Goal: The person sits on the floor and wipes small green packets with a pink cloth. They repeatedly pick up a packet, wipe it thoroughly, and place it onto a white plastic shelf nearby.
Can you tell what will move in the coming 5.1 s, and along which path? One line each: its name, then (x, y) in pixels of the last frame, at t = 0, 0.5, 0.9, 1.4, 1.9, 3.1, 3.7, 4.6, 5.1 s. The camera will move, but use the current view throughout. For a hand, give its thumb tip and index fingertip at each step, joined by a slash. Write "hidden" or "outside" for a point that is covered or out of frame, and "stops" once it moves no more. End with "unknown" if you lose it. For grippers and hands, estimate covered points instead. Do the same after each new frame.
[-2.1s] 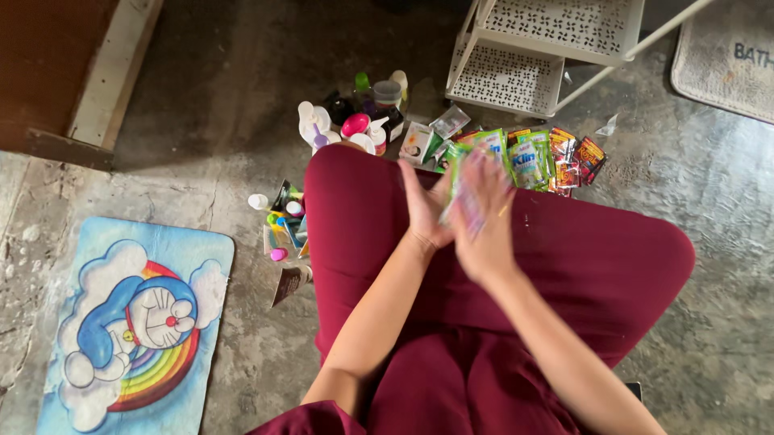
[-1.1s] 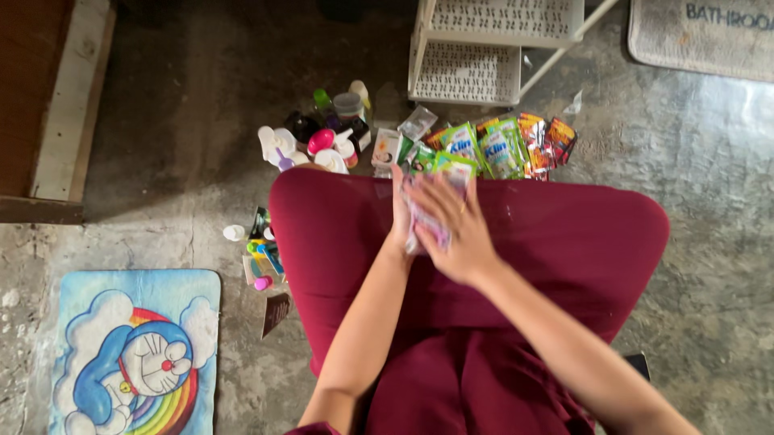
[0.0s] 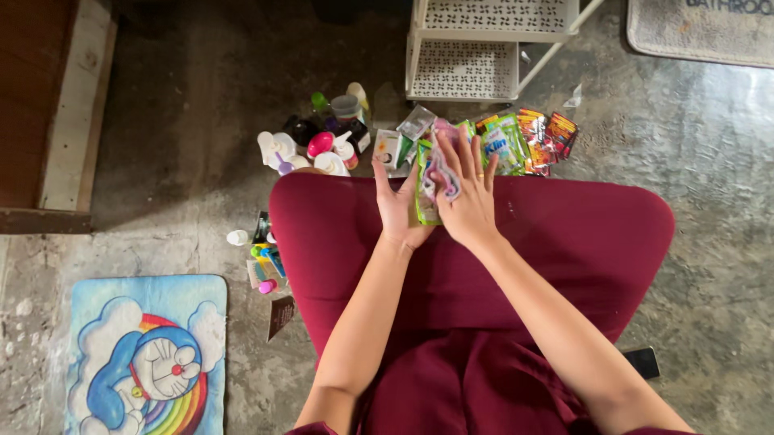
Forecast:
pink patterned cloth: (443, 163) (436, 154) (481, 141) (422, 221) (404, 226) (417, 191) (404, 223) (437, 186) (416, 198)
green Klin detergent packet: (429, 185) (444, 199) (451, 190) (427, 171) (432, 183) (426, 185) (427, 186) (413, 195) hidden
left hand: (373, 166)/(434, 151) (391, 162)/(446, 157) (403, 152)/(457, 143) (380, 151)/(419, 124) (393, 160)/(427, 136) (394, 156)/(439, 142) (377, 168)/(430, 142) (383, 166)/(427, 143) (406, 168)/(455, 155)
right hand: (432, 184)/(433, 143) (425, 157)/(430, 130) (464, 146)/(465, 142) (421, 231)/(422, 192) (400, 250)/(393, 209) (408, 219)/(404, 176) (400, 243)/(394, 201) (426, 209)/(432, 167) (412, 220)/(401, 181)

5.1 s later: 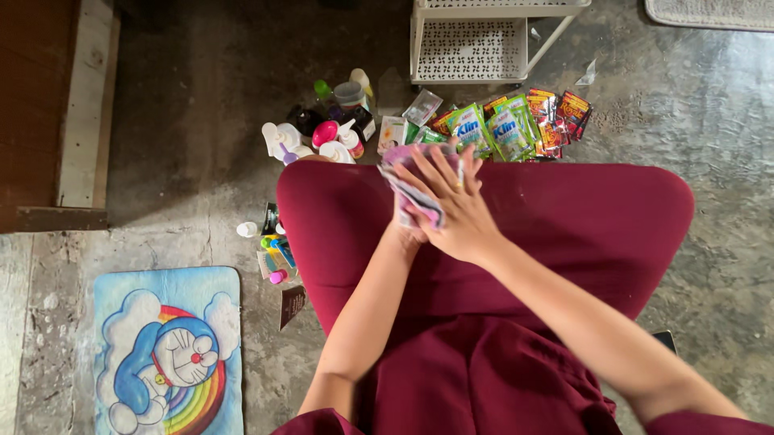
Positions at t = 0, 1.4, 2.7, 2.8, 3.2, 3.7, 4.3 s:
pink patterned cloth: (414, 184) (498, 155) (412, 207) (433, 173) (437, 168) (429, 157) (426, 143)
green Klin detergent packet: hidden (441, 188) (437, 174) (429, 206) (429, 201) (422, 191) (441, 199)
left hand: (403, 154)/(454, 139) (401, 138)/(467, 152) (404, 156)/(441, 133) (412, 155)/(437, 132) (401, 147)/(458, 141) (377, 145)/(434, 124) (399, 144)/(454, 136)
right hand: (411, 207)/(397, 167) (469, 157)/(469, 140) (409, 227)/(409, 179) (425, 193)/(429, 147) (429, 187)/(432, 144) (419, 177)/(415, 136) (420, 141)/(426, 112)

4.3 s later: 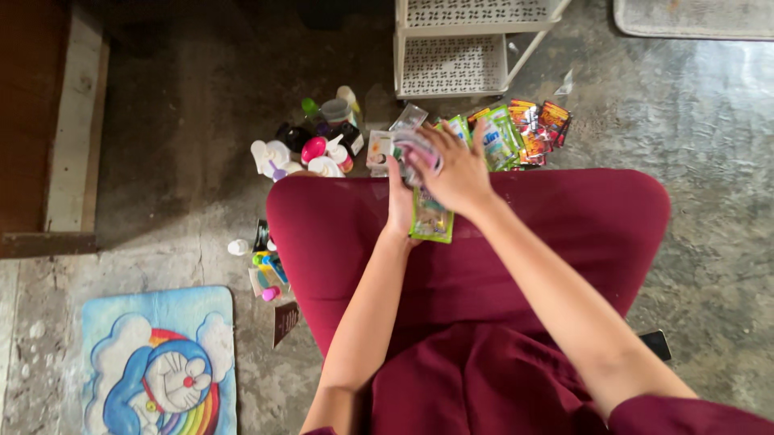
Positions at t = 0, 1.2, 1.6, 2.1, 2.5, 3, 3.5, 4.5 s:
pink patterned cloth: (414, 155) (397, 219) (400, 225) (459, 162) (492, 144) (527, 84) (589, 17) (572, 26)
green Klin detergent packet: (432, 208) (420, 179) (407, 176) (435, 208) (438, 213) (478, 45) hidden hidden
left hand: (388, 156)/(441, 147) (367, 161)/(420, 132) (352, 161)/(400, 125) (428, 161)/(469, 173) (451, 183)/(475, 185) (504, 22)/(497, 22) unknown
right hand: (408, 153)/(413, 125) (397, 251)/(385, 218) (396, 253)/(390, 212) (453, 161)/(450, 167) (501, 121)/(492, 118) (513, 57)/(502, 70) outside/(598, 5) outside/(581, 19)

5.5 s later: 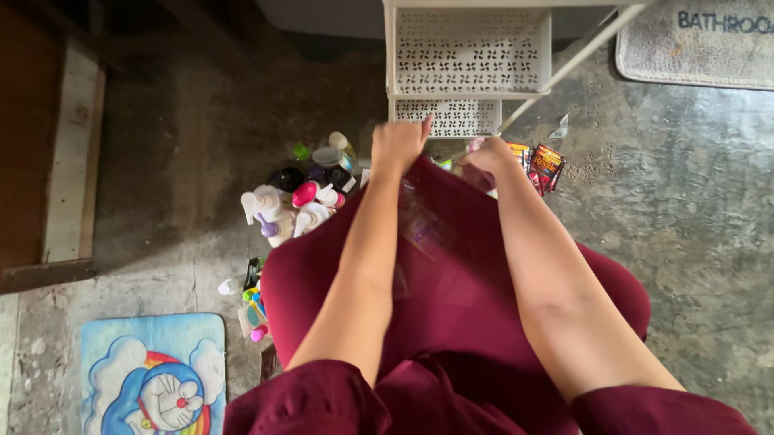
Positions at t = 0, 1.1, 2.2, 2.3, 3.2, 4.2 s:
pink patterned cloth: (476, 162) (463, 172) (385, 265) (402, 216) (356, 253) (396, 217)
green Klin detergent packet: hidden (443, 135) (407, 213) (396, 223) (423, 227) (396, 248)
left hand: (431, 120)/(410, 144) (394, 118)/(423, 129) (362, 198)/(409, 186) (368, 195)/(420, 186) (351, 213)/(407, 187) (348, 216)/(410, 194)
right hand: (464, 163)/(480, 156) (453, 149)/(450, 147) (375, 272)/(365, 234) (389, 224)/(387, 183) (348, 275)/(331, 237) (384, 229)/(386, 184)

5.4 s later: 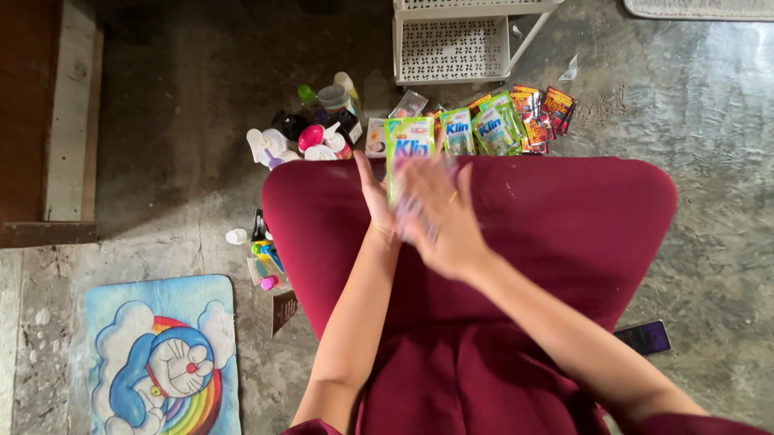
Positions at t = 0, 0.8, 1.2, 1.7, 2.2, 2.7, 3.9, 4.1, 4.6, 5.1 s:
pink patterned cloth: (417, 205) (414, 164) (411, 153) (419, 147) (415, 211) (497, 170) (388, 207) (395, 171) (390, 194) (382, 182)
green Klin detergent packet: (410, 155) (412, 194) (413, 193) (423, 189) (417, 159) (423, 158) (402, 166) (401, 197) (404, 165) (425, 172)
left hand: (352, 153)/(414, 129) (370, 152)/(416, 127) (376, 151)/(423, 136) (380, 151)/(434, 140) (358, 148)/(434, 135) (421, 163)/(409, 109) (344, 156)/(403, 124) (342, 154)/(407, 127) (341, 154)/(406, 122) (360, 151)/(419, 134)
right hand: (404, 220)/(405, 175) (407, 178)/(404, 133) (405, 164)/(406, 122) (414, 149)/(412, 114) (408, 227)/(412, 185) (550, 164)/(512, 147) (384, 228)/(377, 178) (394, 189)/(394, 144) (387, 222)/(387, 174) (384, 203)/(373, 165)

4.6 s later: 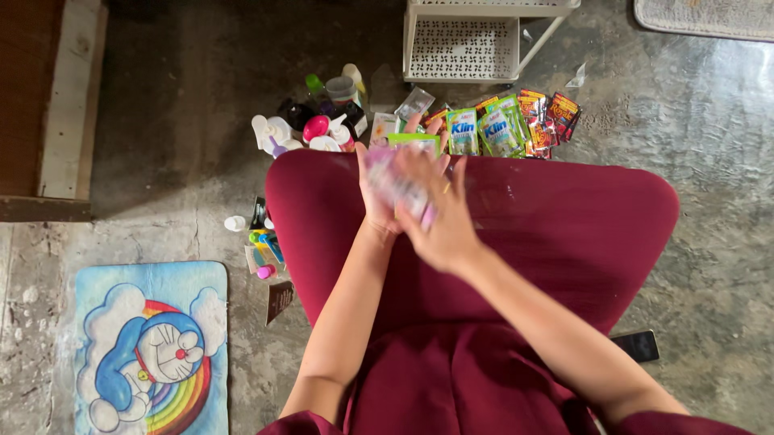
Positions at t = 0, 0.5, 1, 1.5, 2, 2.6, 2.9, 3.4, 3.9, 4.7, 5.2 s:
pink patterned cloth: (399, 185) (392, 172) (379, 200) (383, 181) (389, 187) (418, 133) (394, 202) (417, 186) (496, 149) outside outside
green Klin detergent packet: (415, 157) (435, 166) (418, 158) (417, 159) (412, 147) (419, 182) (416, 164) (389, 139) (452, 155) hidden outside
left hand: (352, 141)/(419, 113) (370, 139)/(431, 126) (352, 139)/(420, 111) (349, 145)/(411, 115) (350, 138)/(408, 109) (373, 136)/(430, 122) (353, 138)/(418, 111) (336, 138)/(367, 98) (409, 120)/(444, 105) unknown
right hand: (393, 213)/(398, 164) (391, 194)/(384, 155) (379, 217)/(377, 173) (385, 199)/(379, 157) (395, 207)/(384, 167) (414, 149)/(410, 111) (396, 229)/(391, 187) (407, 214)/(427, 159) (473, 156)/(476, 127) outside outside

